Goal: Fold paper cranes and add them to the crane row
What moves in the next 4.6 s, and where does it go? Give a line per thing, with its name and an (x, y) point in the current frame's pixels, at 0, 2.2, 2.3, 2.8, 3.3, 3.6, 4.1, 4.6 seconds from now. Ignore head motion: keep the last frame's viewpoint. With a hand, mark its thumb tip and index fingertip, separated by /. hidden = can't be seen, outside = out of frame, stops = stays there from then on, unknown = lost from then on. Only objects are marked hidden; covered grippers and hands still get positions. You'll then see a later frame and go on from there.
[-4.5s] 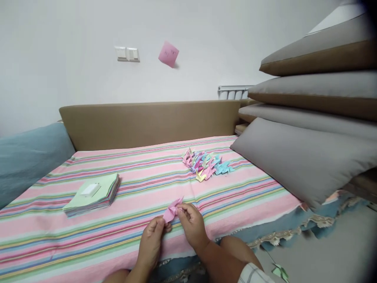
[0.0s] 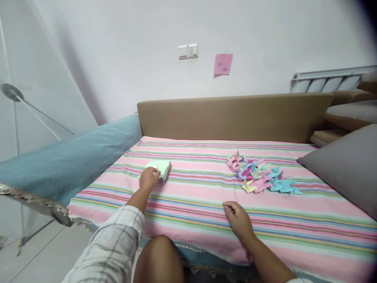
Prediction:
light green paper sheet: (159, 167) (170, 163) (173, 153) (210, 203) (211, 207) (212, 205) (211, 201) (211, 202)
left hand: (159, 171)/(159, 174) (163, 160)/(164, 161) (170, 160)/(172, 160) (215, 223)/(217, 223) (197, 213)/(201, 204) (196, 212)/(200, 209) (195, 203)/(191, 208) (193, 202)/(190, 208)
right hand: (226, 206)/(223, 205) (225, 206)/(221, 207) (225, 206)/(221, 207) (231, 214)/(223, 201) (230, 214)/(220, 210) (237, 214)/(229, 209) (232, 209)/(232, 211) (232, 209)/(234, 215)

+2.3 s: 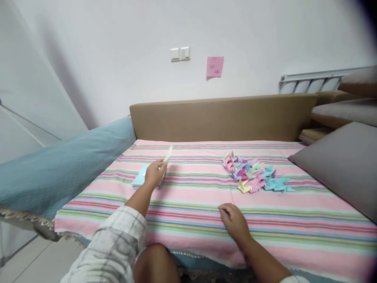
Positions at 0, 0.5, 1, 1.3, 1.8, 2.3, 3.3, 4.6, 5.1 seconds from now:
light green paper sheet: (168, 156) (207, 207) (208, 211) (210, 209) (208, 205) stops
left hand: (165, 165)/(167, 164) (213, 228)/(215, 228) (195, 219)/(198, 208) (193, 218)/(197, 214) (192, 208)/(188, 213) (190, 207)/(187, 214) (213, 234)/(212, 214) stops
right hand: (222, 209)/(218, 211) (229, 217)/(220, 205) (227, 218)/(217, 214) (235, 217)/(226, 212) (230, 212)/(229, 214) (229, 212)/(232, 218) (231, 213)/(229, 208) (218, 228)/(214, 216) (217, 228)/(215, 216)

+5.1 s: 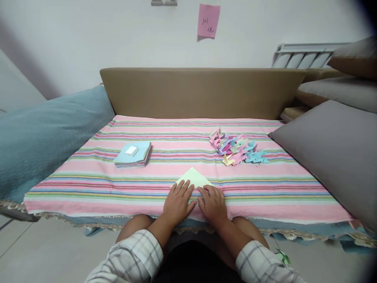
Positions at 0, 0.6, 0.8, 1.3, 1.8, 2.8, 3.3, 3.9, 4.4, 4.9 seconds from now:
light green paper sheet: (193, 178) (192, 180) (192, 180) (193, 179) (192, 178) (195, 181) (199, 187) (197, 183) stops
left hand: (196, 201)/(195, 187) (188, 205)/(184, 188) (183, 206)/(178, 189) (195, 201)/(199, 193) (197, 200)/(199, 189) (199, 203)/(198, 192) (193, 203)/(198, 196) (193, 196)/(195, 189) (192, 196)/(194, 189) (201, 204)/(200, 188)
right hand: (200, 197)/(198, 187) (200, 197)/(198, 189) (200, 197)/(198, 188) (200, 197)/(198, 189) (211, 190)/(210, 189) (208, 198)/(206, 190) (210, 191)/(206, 186) (207, 186)/(209, 191) stops

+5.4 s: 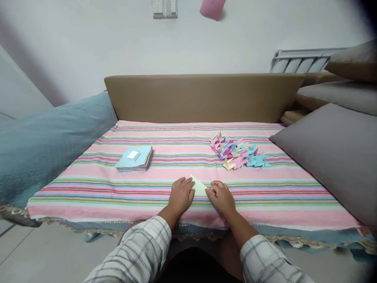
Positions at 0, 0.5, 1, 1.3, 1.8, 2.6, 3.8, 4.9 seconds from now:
left hand: (193, 190)/(196, 183) (195, 190)/(195, 181) (196, 191)/(196, 180) (196, 193)/(195, 180) (195, 192)/(195, 179) (196, 193)/(194, 179) (195, 192)/(191, 178) (201, 197)/(200, 190)
right hand: (208, 189)/(211, 195) (208, 187)/(212, 192) (209, 185)/(212, 190) (212, 186)/(212, 185) (205, 197)/(202, 194) (204, 197)/(199, 193) (217, 186)/(216, 186) (210, 188)/(210, 186)

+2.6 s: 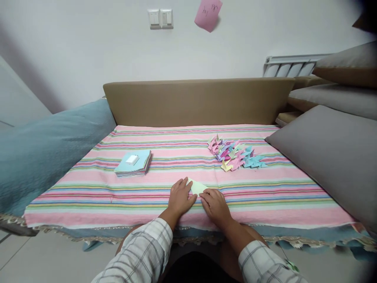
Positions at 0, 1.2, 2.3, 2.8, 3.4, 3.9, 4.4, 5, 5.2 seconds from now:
light green paper sheet: (197, 187) (199, 188) (198, 187) (199, 186) (203, 193) (202, 189) stops
left hand: (195, 196)/(192, 182) (194, 194)/(190, 181) (200, 199)/(198, 192) (196, 193)/(198, 192) (198, 200)/(197, 197) (196, 193)/(193, 196) (195, 193)/(193, 193) (195, 194)/(200, 189) (195, 194)/(200, 188)
right hand: (202, 199)/(198, 195) (215, 188)/(215, 188) (209, 190)/(209, 188) (207, 196)/(209, 187) (207, 199)/(204, 196) (206, 190)/(207, 195) (205, 189)/(209, 196) (206, 190)/(204, 182) (207, 191)/(201, 185)

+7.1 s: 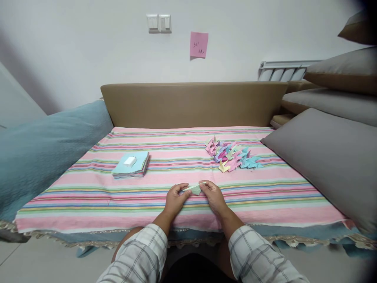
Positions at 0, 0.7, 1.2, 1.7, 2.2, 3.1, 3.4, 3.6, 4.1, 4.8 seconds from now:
light green paper sheet: (195, 189) (193, 188) (190, 187) (191, 189) (190, 187) (192, 199) stops
left hand: (189, 191)/(188, 185) (192, 192)/(193, 189) (190, 190)/(191, 190) (192, 192)/(192, 187) (189, 191)/(191, 188) (190, 193)/(190, 196) stops
right hand: (200, 184)/(198, 183) (199, 184)/(196, 182) (195, 183)/(193, 178) (194, 184)/(192, 180) (192, 190)/(193, 179) (194, 190)/(195, 190) (194, 190)/(194, 190) (192, 190)/(193, 190) (191, 192)/(193, 187) (192, 189)/(195, 192)

